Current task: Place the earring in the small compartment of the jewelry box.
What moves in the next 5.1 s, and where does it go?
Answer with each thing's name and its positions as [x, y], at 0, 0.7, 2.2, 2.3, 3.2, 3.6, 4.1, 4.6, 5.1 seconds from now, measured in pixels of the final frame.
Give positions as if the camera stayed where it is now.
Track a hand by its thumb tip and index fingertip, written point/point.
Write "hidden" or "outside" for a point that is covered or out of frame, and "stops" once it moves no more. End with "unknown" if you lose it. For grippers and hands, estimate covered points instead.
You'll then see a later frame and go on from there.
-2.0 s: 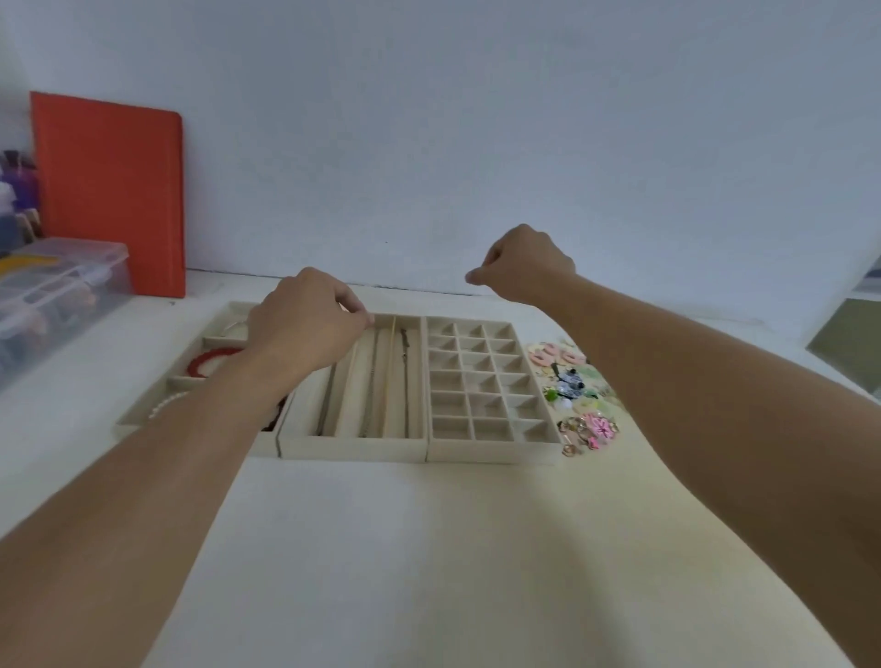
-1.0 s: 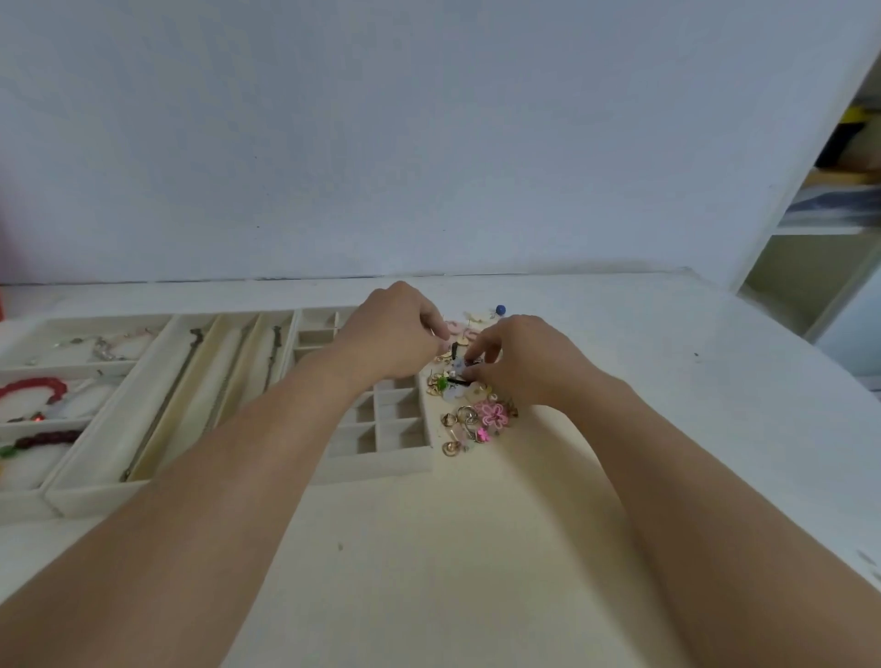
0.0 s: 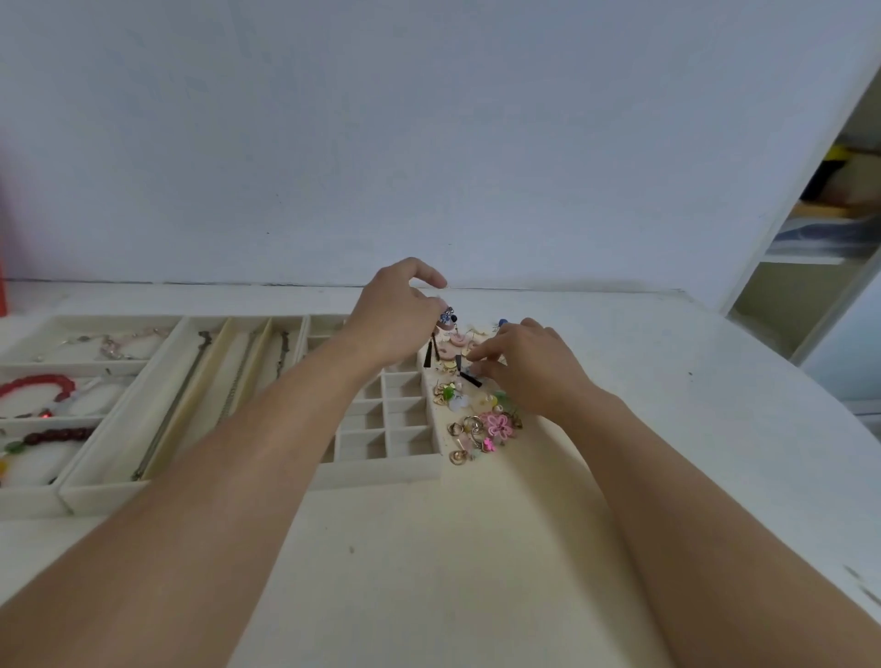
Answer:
blue-and-white earring with black tassel: [440, 331] [431, 358] [434, 343] [433, 339] [287, 283] [271, 279] [267, 276] [269, 284] [272, 288]
blue-and-white earring with black tassel: [469, 370] [478, 355] [459, 333] [465, 333] [322, 287] [317, 301] [317, 313] stops
left hand: [438, 301]/[447, 288] [456, 323]/[471, 329] [473, 302]/[465, 315] [473, 301]/[466, 318] [300, 268]/[307, 257] [282, 260]/[289, 249] [283, 254]/[290, 244] [286, 259]/[293, 248] [290, 262]/[296, 251]
right hand: [471, 358]/[465, 357] [474, 333]/[483, 341] [473, 330]/[473, 333] [475, 323]/[476, 330] [325, 273]/[325, 268] [318, 295]/[323, 288] [321, 304]/[323, 299] [327, 316]/[326, 308] [325, 309]/[329, 303]

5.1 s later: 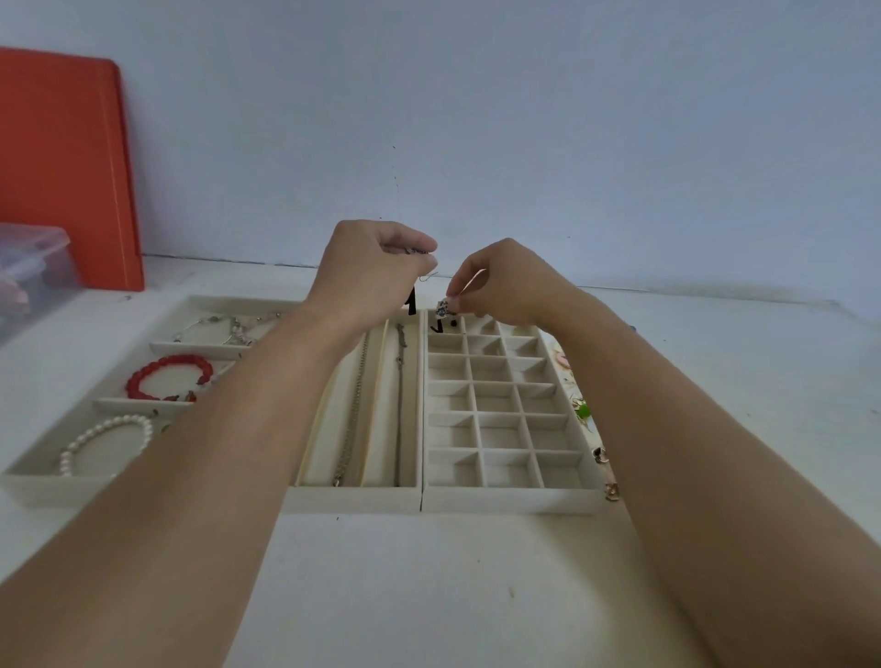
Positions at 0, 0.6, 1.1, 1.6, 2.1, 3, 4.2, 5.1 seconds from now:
blue-and-white earring with black tassel: [412, 284] [411, 280] [419, 283] [421, 285] [421, 285] [437, 279] [447, 314] [440, 327]
left hand: [429, 255]/[436, 243] [430, 251]/[436, 240] [435, 255]/[442, 243] [439, 257]/[445, 246] [436, 256]/[445, 245] [446, 276]/[418, 234] [416, 260]/[411, 235] [416, 262]/[411, 237]
right hand: [449, 305]/[453, 299] [457, 307]/[462, 307] [447, 317]/[450, 318] [448, 321]/[446, 327] [444, 316]/[437, 325] [439, 258]/[438, 268] [448, 299]/[455, 295] [446, 306]/[449, 308]

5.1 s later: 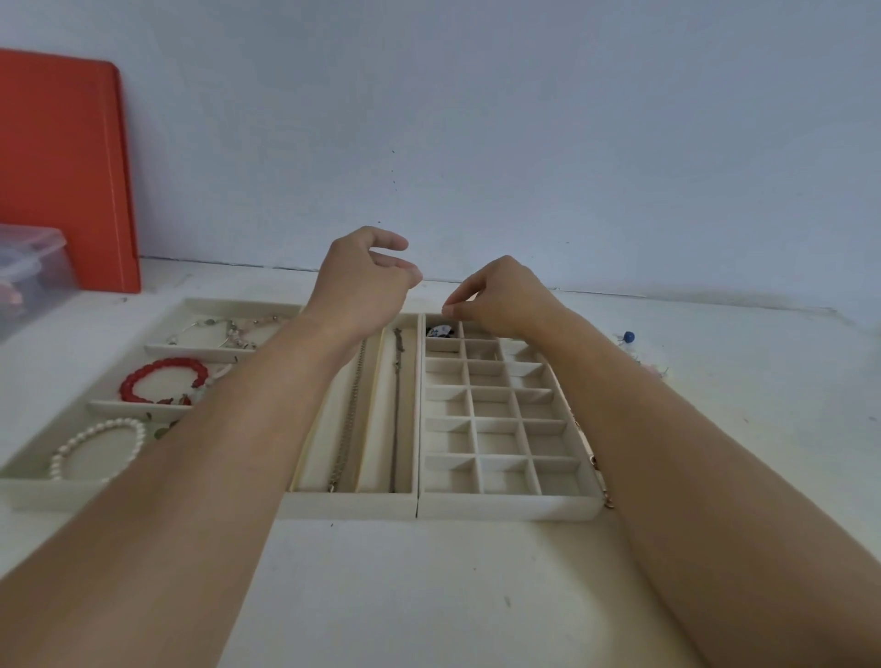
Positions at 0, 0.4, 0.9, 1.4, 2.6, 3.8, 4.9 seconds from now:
pink earring with cream drop: hidden hidden hidden hidden [571, 373] [561, 373] [568, 299]
left hand: [415, 265]/[410, 241] [416, 271]/[416, 250] [415, 269]/[418, 251] [419, 273]/[422, 258] [509, 342]/[512, 326] [467, 332]/[475, 326] [588, 300]/[561, 304]
right hand: [444, 311]/[447, 312] [445, 327]/[453, 330] [449, 324]/[434, 327] [454, 318]/[438, 322] [584, 365]/[559, 363] [582, 357]/[568, 352] [568, 281]/[571, 291]

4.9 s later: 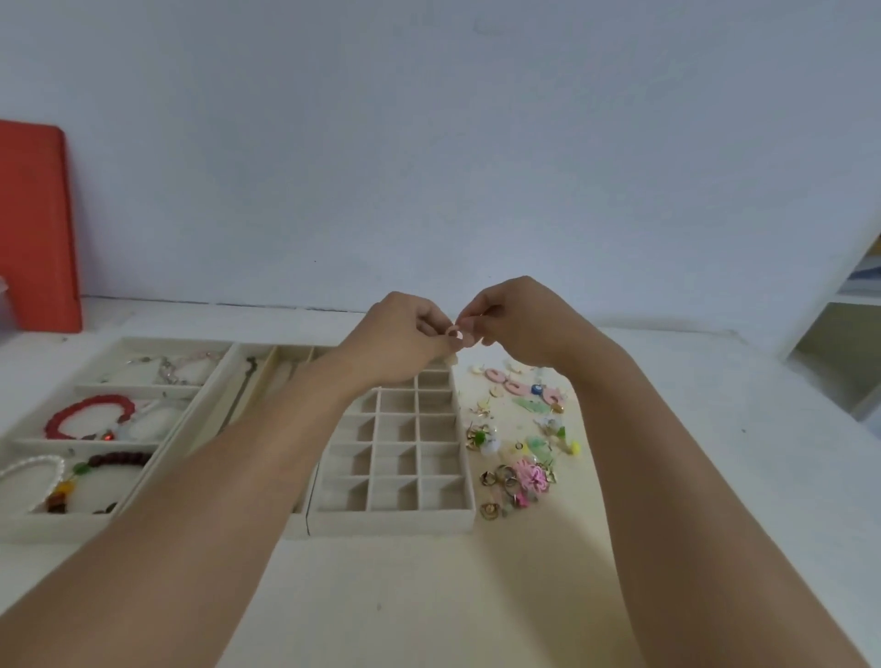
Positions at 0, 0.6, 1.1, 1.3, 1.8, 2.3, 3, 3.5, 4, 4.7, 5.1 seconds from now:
pink earring with cream drop: [458, 335] [429, 339] [379, 321] [371, 319] [361, 327] [366, 332] [368, 336] [373, 322] [370, 336] [364, 318] [366, 320]
pink earring with cream drop: [494, 375] [489, 375] [428, 312] [388, 325] [394, 354] [394, 353] [379, 331] [382, 314] [379, 323] [389, 364] [390, 364]
left hand: [474, 336]/[454, 339] [444, 330]/[427, 336] [394, 312]/[381, 318] [384, 307]/[369, 315] [373, 320]/[360, 318] [375, 325]/[365, 311] [388, 321]/[378, 329] [382, 304]/[377, 313] [384, 321]/[380, 336] [361, 302]/[372, 303] [363, 303]/[373, 303]
right hand: [461, 319]/[460, 329] [490, 370]/[499, 382] [429, 298]/[436, 314] [391, 314]/[405, 318] [392, 349]/[405, 342] [388, 348]/[406, 344] [386, 340]/[395, 322] [377, 339]/[386, 333] [385, 321]/[386, 325] [384, 366]/[391, 366] [385, 366]/[398, 358]

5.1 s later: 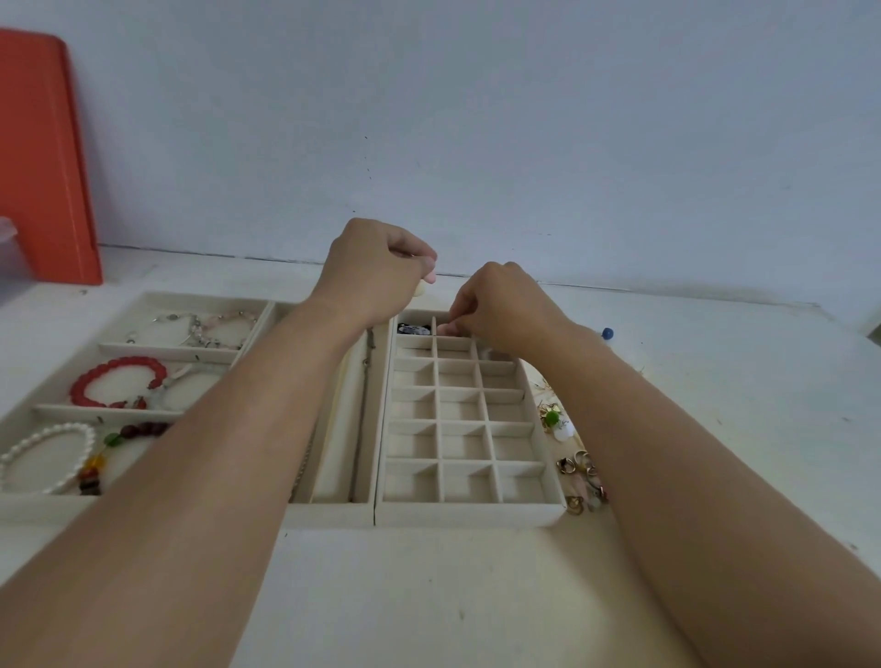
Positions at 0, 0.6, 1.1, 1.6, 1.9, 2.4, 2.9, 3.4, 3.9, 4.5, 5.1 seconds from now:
pink earring with cream drop: [427, 278] [428, 280] [438, 284] [453, 268] [456, 273] [453, 274] [450, 276] [447, 295] [442, 319] [446, 322] [447, 324]
left hand: [424, 258]/[436, 259] [425, 259]/[437, 259] [436, 267]/[431, 256] [461, 300]/[450, 284] [453, 285]/[444, 281] [439, 252]/[439, 273] [446, 278]/[441, 267] [434, 282]/[428, 260] [430, 268]/[428, 251] [437, 268]/[432, 255] [439, 272]/[435, 260]
right hand: [439, 331]/[453, 323] [468, 315]/[462, 318] [446, 270]/[446, 283] [451, 267]/[449, 267] [454, 276]/[459, 270] [453, 275]/[445, 263] [450, 273]/[449, 282] [447, 294]/[445, 293] [444, 314]/[442, 316] [445, 317]/[447, 319] [452, 315]/[445, 317]

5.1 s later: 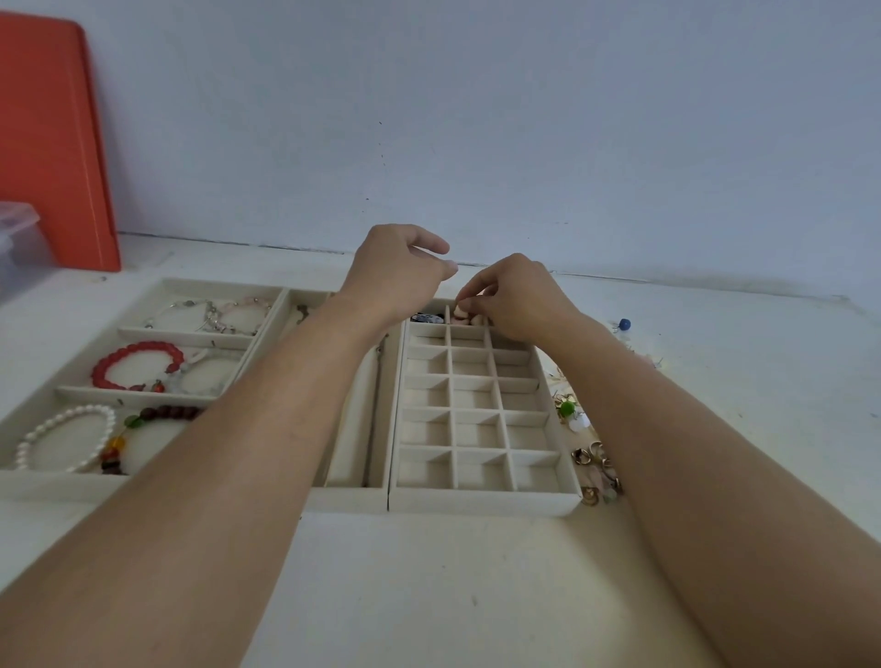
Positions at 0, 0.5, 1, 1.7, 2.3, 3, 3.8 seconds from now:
pink hoop earring with cream drop: [594, 345] [594, 345] [594, 345] [594, 345] [593, 355] [584, 316] [572, 296]
left hand: [454, 260]/[449, 247] [454, 258]/[450, 246] [451, 255]/[448, 242] [512, 289]/[515, 277] [554, 314]/[555, 301] [572, 324]/[565, 304] [586, 298]/[575, 311]
right hand: [465, 304]/[459, 305] [476, 301]/[457, 304] [488, 302]/[465, 307] [610, 331]/[590, 318] [595, 352]/[591, 350] [578, 313]/[577, 304] [633, 370]/[655, 353]

